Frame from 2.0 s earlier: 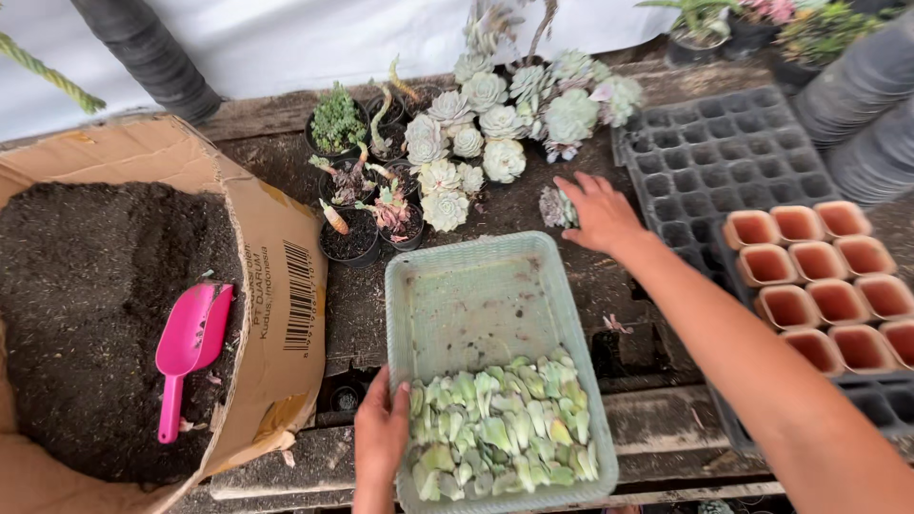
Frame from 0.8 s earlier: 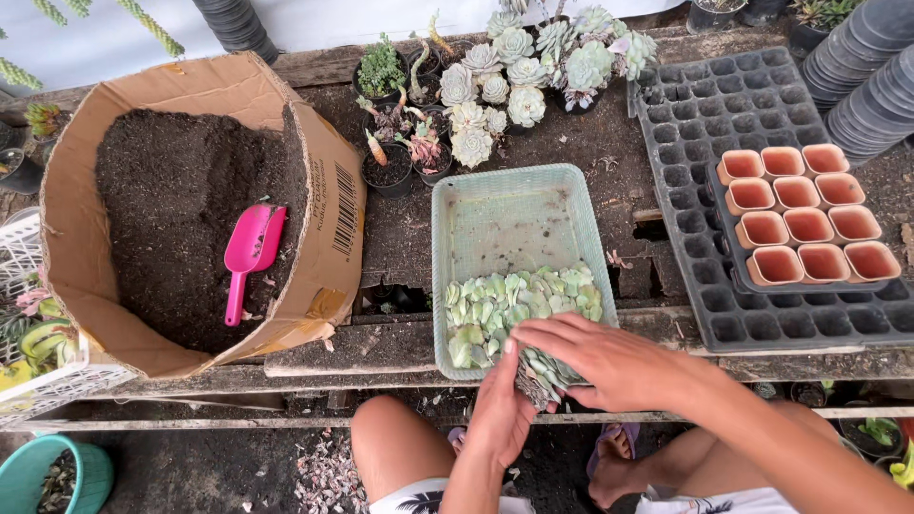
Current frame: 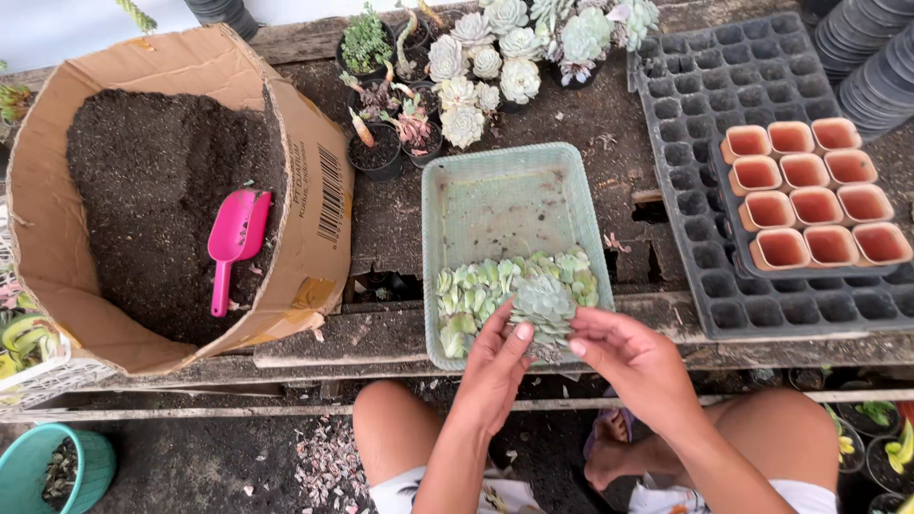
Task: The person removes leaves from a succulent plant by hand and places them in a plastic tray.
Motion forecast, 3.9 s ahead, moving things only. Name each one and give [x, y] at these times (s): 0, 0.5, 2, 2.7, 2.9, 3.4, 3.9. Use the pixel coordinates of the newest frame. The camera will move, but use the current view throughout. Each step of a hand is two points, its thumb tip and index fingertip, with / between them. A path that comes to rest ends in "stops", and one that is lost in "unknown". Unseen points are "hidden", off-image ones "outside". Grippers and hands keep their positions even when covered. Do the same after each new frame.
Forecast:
succulent rosette with dried base: [543, 310] [499, 264] [468, 288] [370, 329] [366, 339] [374, 342] [371, 346]
small succulent leaf: hidden hidden [495, 287] [455, 253] [452, 256] stops
left hand: [528, 328]/[518, 294] [504, 300]/[489, 255] [495, 302]/[478, 263] [393, 339]/[376, 301] [388, 347]/[370, 312] [394, 349]/[378, 315] [393, 355]/[375, 321]
right hand: [576, 349]/[575, 313] [525, 295]/[519, 276] [511, 303]/[509, 281] [457, 250]/[459, 246] [451, 253]/[454, 250] [456, 314]/[455, 306] [456, 308]/[462, 310]

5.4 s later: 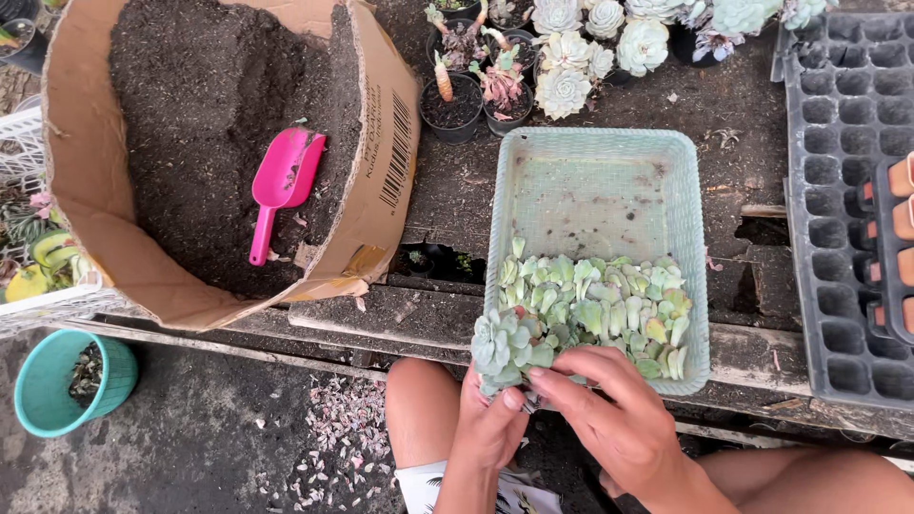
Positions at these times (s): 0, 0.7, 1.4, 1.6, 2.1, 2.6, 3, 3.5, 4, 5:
succulent rosette with dried base: [508, 350] [526, 349] [462, 341] [456, 345] [454, 343] [449, 371] [450, 368] [510, 334] [483, 315] [533, 310]
small succulent leaf: hidden hidden hidden hidden hidden hidden hidden [540, 338] [557, 236] [548, 242]
left hand: [515, 395]/[518, 317] [498, 368]/[526, 319] [450, 367]/[471, 317] [443, 370]/[466, 315] [442, 369]/[464, 314] [433, 408]/[463, 338] [411, 420]/[467, 324] [476, 332]/[529, 303] [454, 327]/[492, 291] [516, 340]/[520, 286]
right hand: [548, 392]/[538, 372] [559, 384]/[557, 371] [548, 236]/[544, 222] [534, 241]/[534, 235] [531, 313]/[530, 302] [471, 349]/[459, 338] [513, 390]/[502, 347] [545, 354]/[545, 330] [560, 233]/[555, 224] [556, 346]/[562, 326]

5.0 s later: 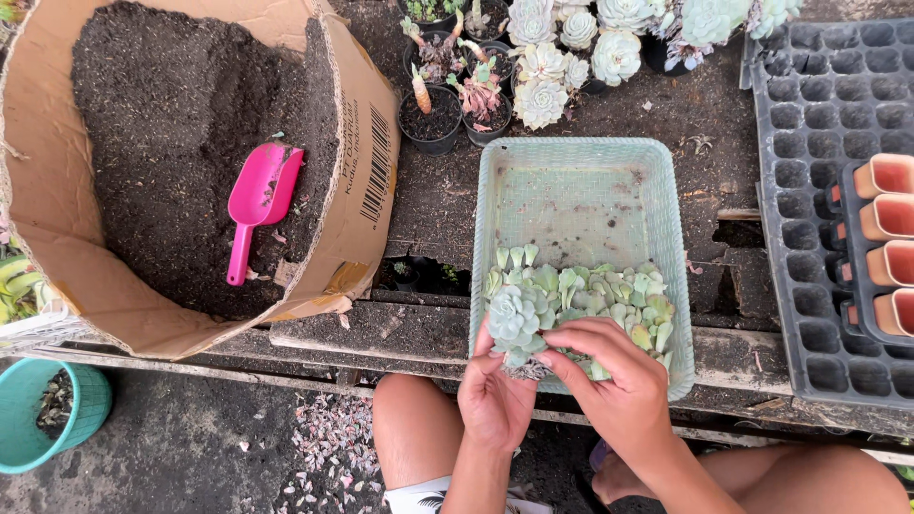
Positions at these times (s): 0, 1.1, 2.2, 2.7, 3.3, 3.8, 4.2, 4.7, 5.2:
succulent rosette with dried base: [518, 323] [466, 331] [491, 326] [500, 329] [439, 339] [472, 292] [492, 284] [522, 283] [539, 230]
small succulent leaf: hidden hidden hidden [528, 343] [539, 291] [556, 250] stops
left hand: [503, 354]/[504, 298] [457, 351]/[463, 316] [486, 347]/[484, 300] [491, 353]/[495, 312] [429, 364]/[429, 313] [467, 320]/[457, 279] [504, 317]/[487, 272] [536, 311]/[516, 277] [542, 261]/[530, 226]
right hand: [542, 360]/[547, 340] [551, 241]/[560, 245] [520, 356]/[518, 332] [547, 351]/[542, 340] [548, 302]/[547, 288] [557, 245]/[557, 240] [558, 246]/[550, 237] [561, 302]/[551, 285] [585, 254]/[571, 240]

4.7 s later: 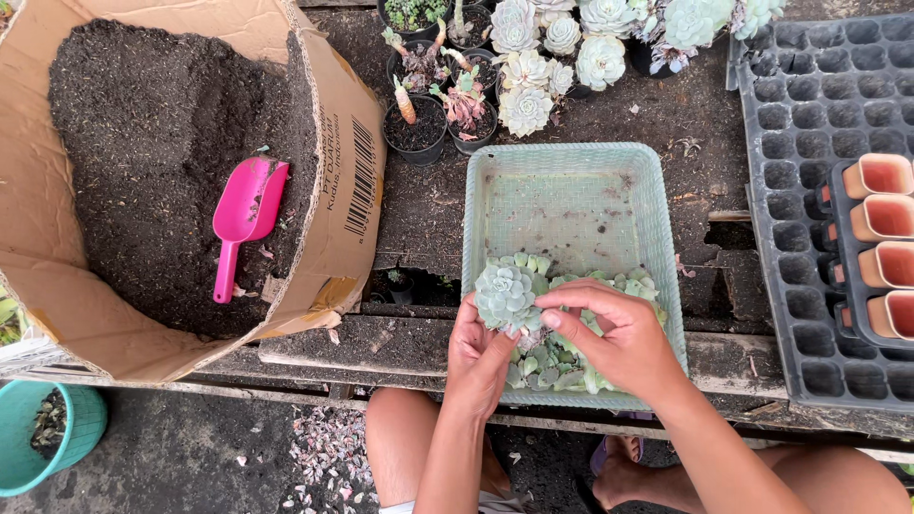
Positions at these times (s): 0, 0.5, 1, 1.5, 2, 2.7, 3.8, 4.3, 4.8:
succulent rosette with dried base: [508, 298] [524, 244] [519, 265] [509, 270] [490, 259] [482, 258] [521, 268] [522, 270] [499, 264]
small succulent leaf: hidden hidden hidden [539, 283] [563, 244] [555, 262] hidden hidden [549, 264]
left hand: [523, 327]/[503, 291] [528, 276]/[516, 239] [518, 293]/[508, 256] [503, 298]/[507, 261] [487, 286]/[481, 249] [483, 282]/[473, 248] [522, 296]/[512, 264] [518, 297]/[512, 268] [496, 289]/[491, 248]
right hand: [548, 317]/[537, 301] [570, 269]/[555, 255] [560, 285]/[543, 267] [557, 288]/[552, 274] [576, 255]/[569, 240] [560, 259]/[555, 252] [542, 306]/[542, 281] [549, 300]/[550, 278] [579, 248]/[577, 228]

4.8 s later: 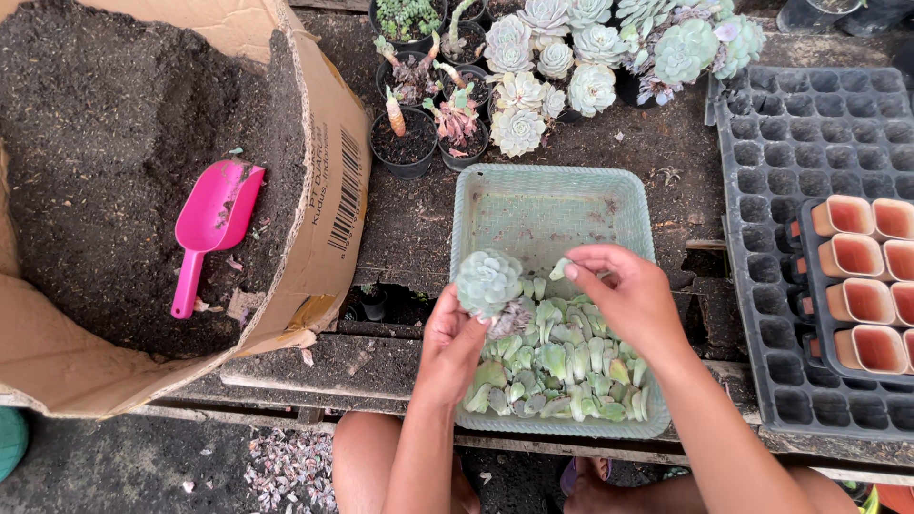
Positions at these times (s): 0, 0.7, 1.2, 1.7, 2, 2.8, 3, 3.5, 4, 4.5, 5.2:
succulent rosette with dried base: [490, 287] [481, 282] [508, 285] [497, 284] [487, 279] [505, 276] [511, 280] [518, 285] [517, 289] [487, 278] [501, 272]
small succulent leaf: [558, 268] [550, 286] stops
small succulent leaf: hidden hidden hidden [573, 261] [568, 275] hidden hidden hidden hidden [563, 286] [563, 286]
left hand: [487, 314]/[481, 270] [492, 310]/[475, 271] [509, 321]/[490, 283] [503, 314]/[486, 271] [485, 311]/[477, 269] [499, 317]/[491, 281] [510, 318]/[496, 278] [507, 318]/[498, 278] [509, 318]/[496, 279] [483, 307]/[473, 275] [480, 320]/[484, 285]
right hand: [570, 273]/[569, 252] [557, 274]/[554, 265] [525, 312]/[538, 288] [583, 274]/[581, 250] [578, 279]/[576, 261] [520, 316]/[520, 306] [506, 321]/[530, 301] [541, 314]/[550, 300] [568, 296]/[565, 286] [580, 280]/[575, 271] [512, 321]/[519, 288]

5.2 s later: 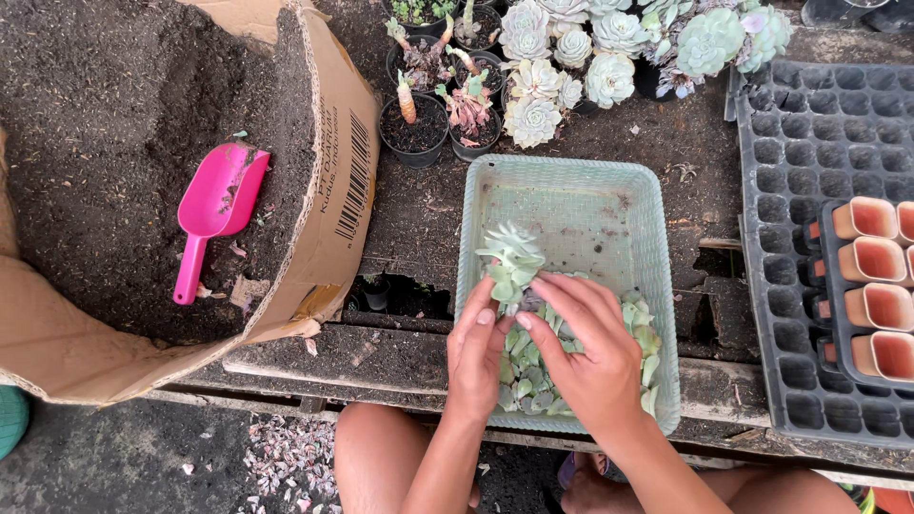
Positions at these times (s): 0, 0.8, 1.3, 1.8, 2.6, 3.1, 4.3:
succulent rosette with dried base: [513, 266] [500, 282] [480, 278] [482, 282] [518, 277] [540, 207] [572, 219]
small succulent leaf: hidden hidden hidden hidden [556, 284] [600, 267] [619, 282]
left hand: [489, 315]/[494, 278] [511, 317]/[490, 290] [500, 307]/[489, 284] [507, 308]/[493, 288] [535, 297]/[524, 273] [533, 226]/[529, 222] [370, 466]/[354, 405]
right hand: [525, 317]/[534, 284] [518, 331]/[532, 302] [508, 314]/[507, 303] [519, 303]/[511, 289] [562, 288]/[561, 276] [599, 268]/[591, 268] [381, 441]/[389, 444]

